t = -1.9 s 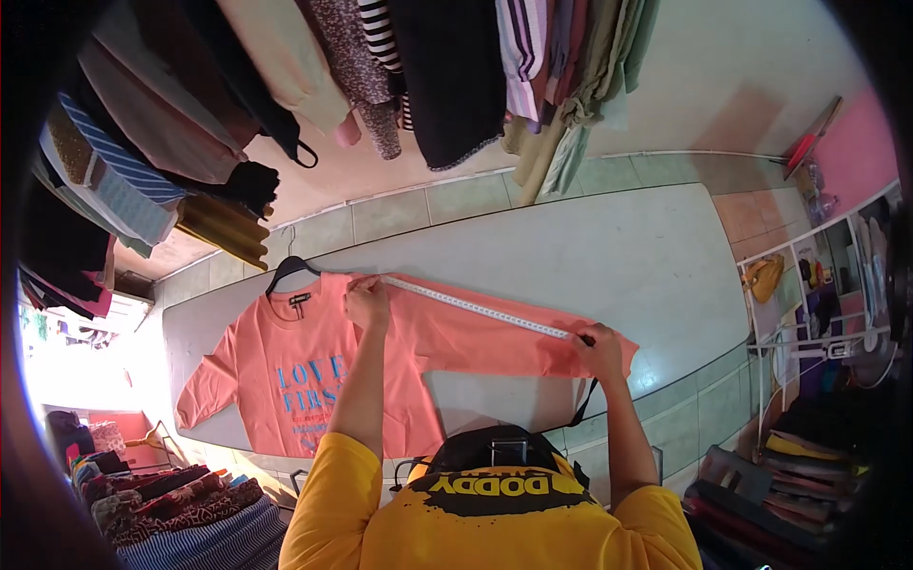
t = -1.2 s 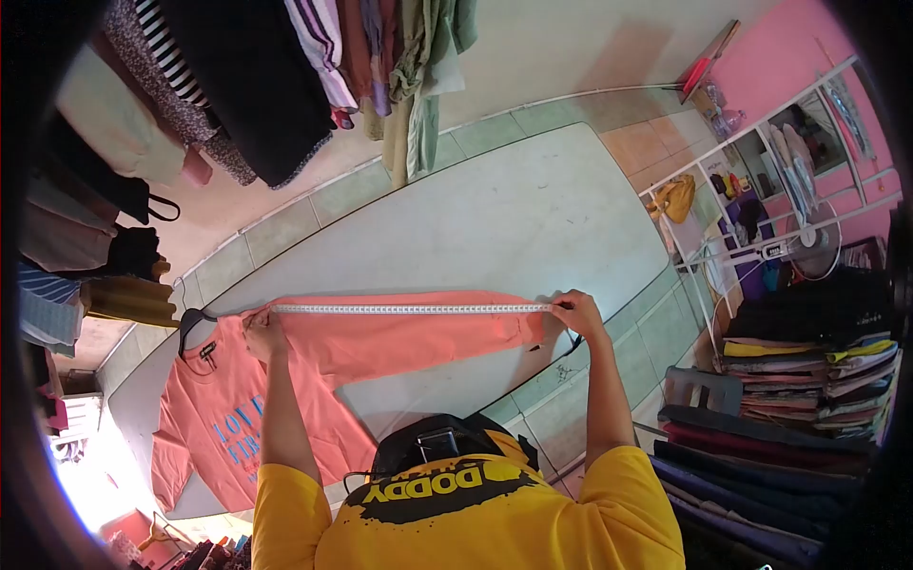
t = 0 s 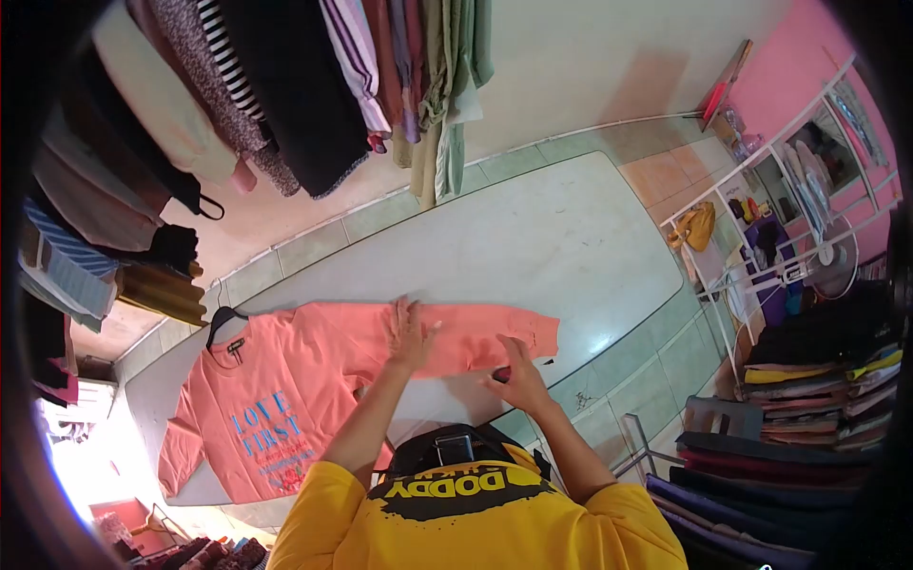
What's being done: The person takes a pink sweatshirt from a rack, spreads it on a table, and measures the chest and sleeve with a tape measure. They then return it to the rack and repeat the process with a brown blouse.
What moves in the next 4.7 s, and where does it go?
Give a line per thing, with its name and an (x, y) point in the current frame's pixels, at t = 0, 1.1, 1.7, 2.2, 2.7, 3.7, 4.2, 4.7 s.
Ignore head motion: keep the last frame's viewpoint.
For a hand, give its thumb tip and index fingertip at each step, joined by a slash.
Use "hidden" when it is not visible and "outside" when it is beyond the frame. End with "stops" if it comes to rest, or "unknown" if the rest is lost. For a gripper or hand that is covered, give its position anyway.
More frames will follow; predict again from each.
pink printed sweatshirt on hanger: (265, 406) (265, 406) (265, 406) (265, 406) (265, 406) (265, 406) (287, 402) (307, 413)
retractable tape measure with black strap: (502, 375) (454, 371) (463, 379) (463, 389) (459, 387) (544, 434) (389, 478) (470, 407)
left hand: (438, 324)/(416, 305) (439, 370)/(442, 368) (426, 331)/(426, 331) (427, 329)/(426, 329) (425, 327)/(414, 311) (251, 442)/(249, 435) (199, 376)/(192, 366) (222, 410)/(224, 413)
right hand: (483, 380)/(502, 335) (447, 375)/(447, 354) (455, 384)/(454, 365) (455, 395)/(454, 373) (452, 393)/(456, 357) (540, 421)/(547, 414) (378, 480)/(391, 458) (446, 387)/(460, 389)

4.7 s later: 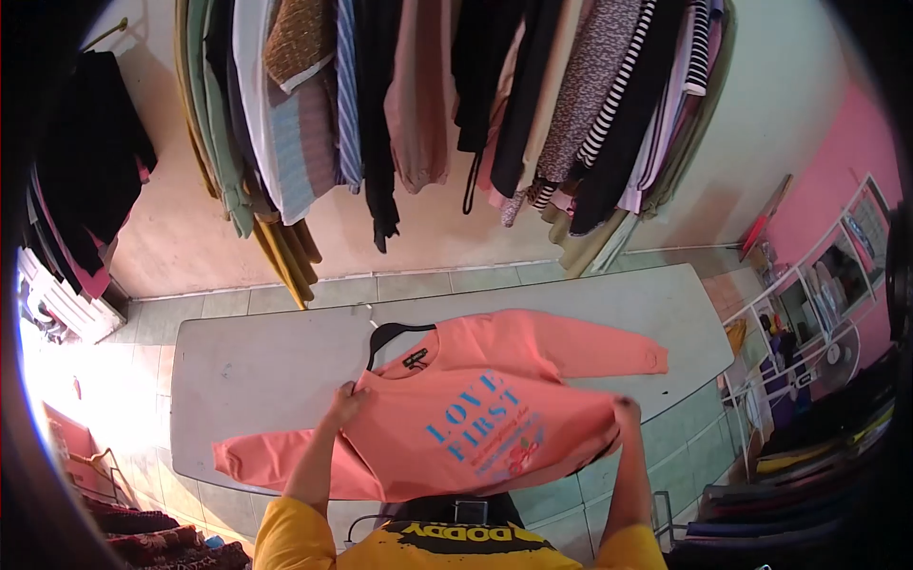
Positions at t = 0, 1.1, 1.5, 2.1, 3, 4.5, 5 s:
pink printed sweatshirt on hanger: (465, 413) (385, 388) stops
retractable tape measure with black strap: (622, 413) (537, 429) (609, 411) (546, 457) (553, 452) (502, 428) (510, 428)
left hand: (366, 390)/(359, 395) (337, 523)/(325, 516) (291, 519)/(287, 517) (307, 474)/(285, 451) (265, 440)/(251, 438) (280, 450)/(280, 451) (267, 447)/(265, 448)
right hand: (610, 396)/(612, 402) (526, 427)/(535, 407) (601, 418)/(615, 405) (536, 459)/(542, 434) (545, 457)/(549, 433) (486, 432)/(490, 427) (495, 431)/(503, 427)

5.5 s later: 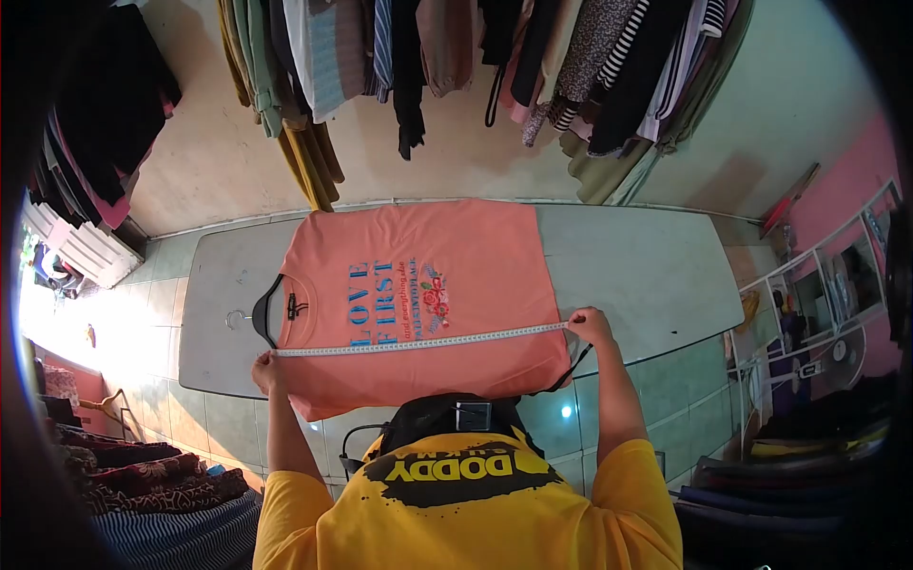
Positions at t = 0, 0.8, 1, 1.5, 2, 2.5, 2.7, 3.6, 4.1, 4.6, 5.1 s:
pink printed sweatshirt on hanger: (397, 302) (397, 302) (397, 302) (397, 302) (397, 302) (397, 302) (397, 302) (363, 315) (286, 290) (392, 342) (552, 241)
retractable tape measure with black strap: (578, 323) (577, 323) (576, 323) (540, 299) (484, 327) (754, 203) (735, 212) (622, 331) (622, 331) (622, 331) hidden
left hand: (271, 351)/(268, 353) (270, 352)/(268, 355) (272, 351)/(269, 353) (295, 316)/(296, 314) (372, 351)/(362, 336) unknown
right hand: (568, 324)/(572, 322) (567, 325)/(571, 323) (567, 325)/(570, 323) (522, 306)/(527, 292) (469, 334)/(472, 309) (722, 197)/(730, 188) (706, 209)/(716, 203) (583, 306)/(607, 289) (451, 181)/(487, 93) (591, 324)/(586, 282) (851, 217)/(826, 215)

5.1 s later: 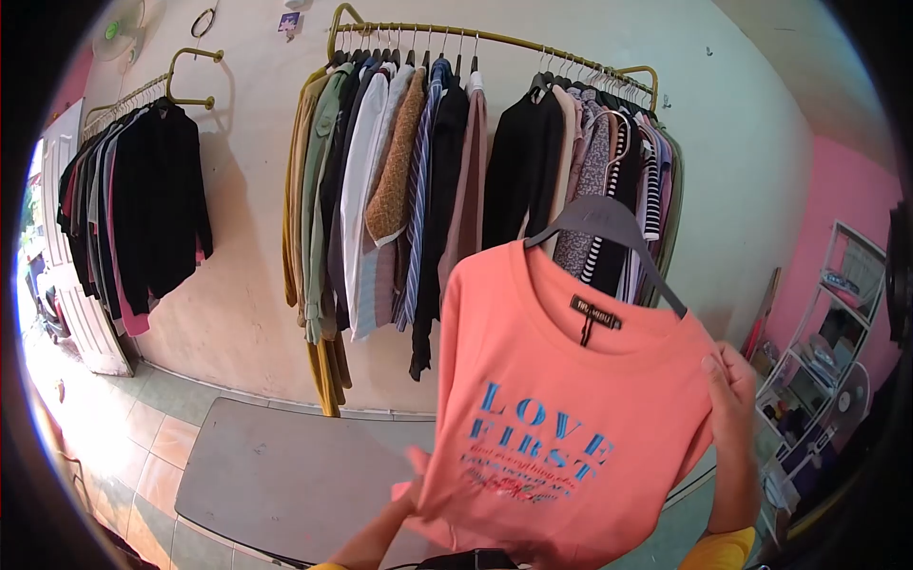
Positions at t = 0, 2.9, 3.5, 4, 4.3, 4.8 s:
pink printed sweatshirt on hanger: (545, 435) (504, 261) stops
brown blouse with white lace collar on hanger: (468, 185) hidden hidden (502, 203) (523, 310) (514, 548)

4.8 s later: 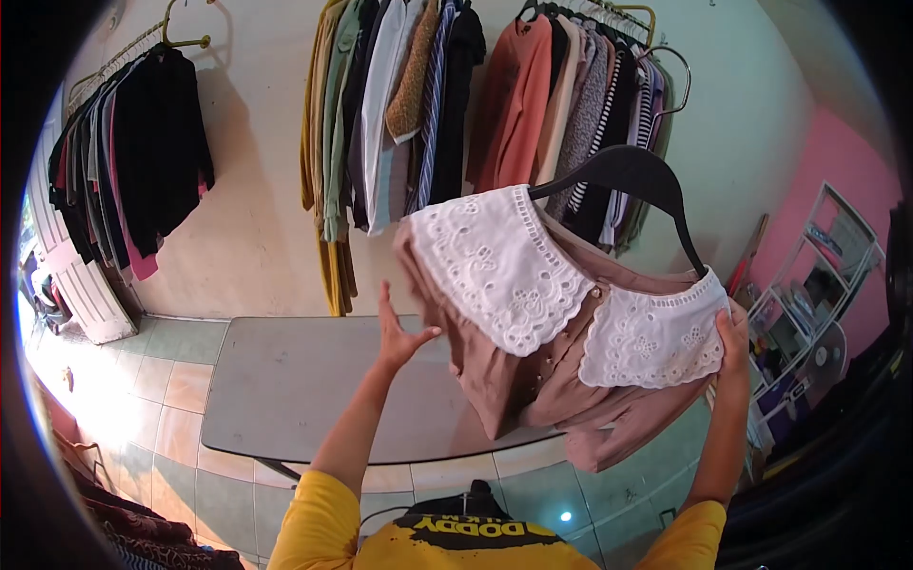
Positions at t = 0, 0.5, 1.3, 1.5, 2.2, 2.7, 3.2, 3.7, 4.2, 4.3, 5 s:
brown blouse with white lace collar on hanger: (549, 356) (463, 446) (471, 436) (474, 422) (451, 403) (453, 397) (451, 394) (452, 394) (456, 394) (460, 387) (459, 404)
left hand: (434, 330)/(391, 290) (319, 439)/(340, 423) (394, 397)/(380, 392) (406, 381)/(392, 377) (400, 406)/(379, 385) (389, 410)/(372, 391) (305, 426)/(301, 426) (364, 355)/(361, 342) (398, 351)/(395, 334) (401, 341)/(397, 328) (403, 348)/(397, 340)
right hand: (720, 309)/(699, 295) (648, 353)/(636, 347) (543, 381)/(546, 370) (537, 364)/(540, 358) (484, 330)/(490, 324) (492, 406)/(491, 383) (491, 409)/(491, 387) (494, 371)/(496, 361) (501, 330)/(494, 312) (510, 326)/(501, 310) (507, 338)/(506, 332)

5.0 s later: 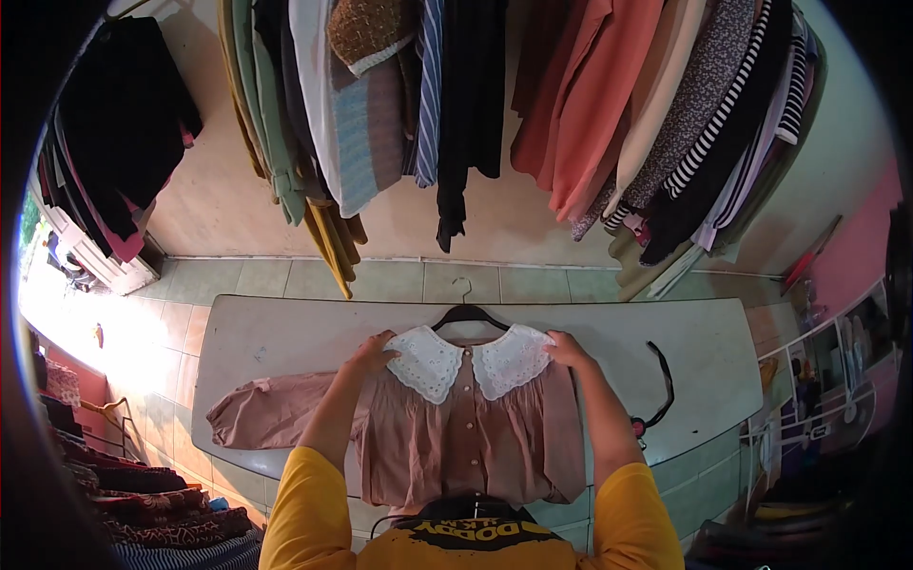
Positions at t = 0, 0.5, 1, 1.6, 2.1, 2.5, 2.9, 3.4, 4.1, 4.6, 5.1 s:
left hand: (402, 355)/(397, 339) (402, 351)/(392, 327) (366, 477)/(356, 471) (365, 477)/(358, 475) (364, 486)/(361, 484) (337, 472)/(339, 470) (341, 474)/(337, 470) (321, 468)/(326, 469) (342, 496)/(341, 496) (324, 466)/(320, 461) (342, 399)/(338, 404)
right hand: (543, 347)/(543, 335) (552, 357)/(569, 335) (633, 427)/(651, 412) (636, 448)/(641, 447) (557, 494)/(564, 492) (606, 478)/(600, 478) (585, 485)/(592, 481) (609, 480)/(608, 482) (588, 490)/(590, 487) (616, 456)/(617, 455) (607, 392)/(609, 395)

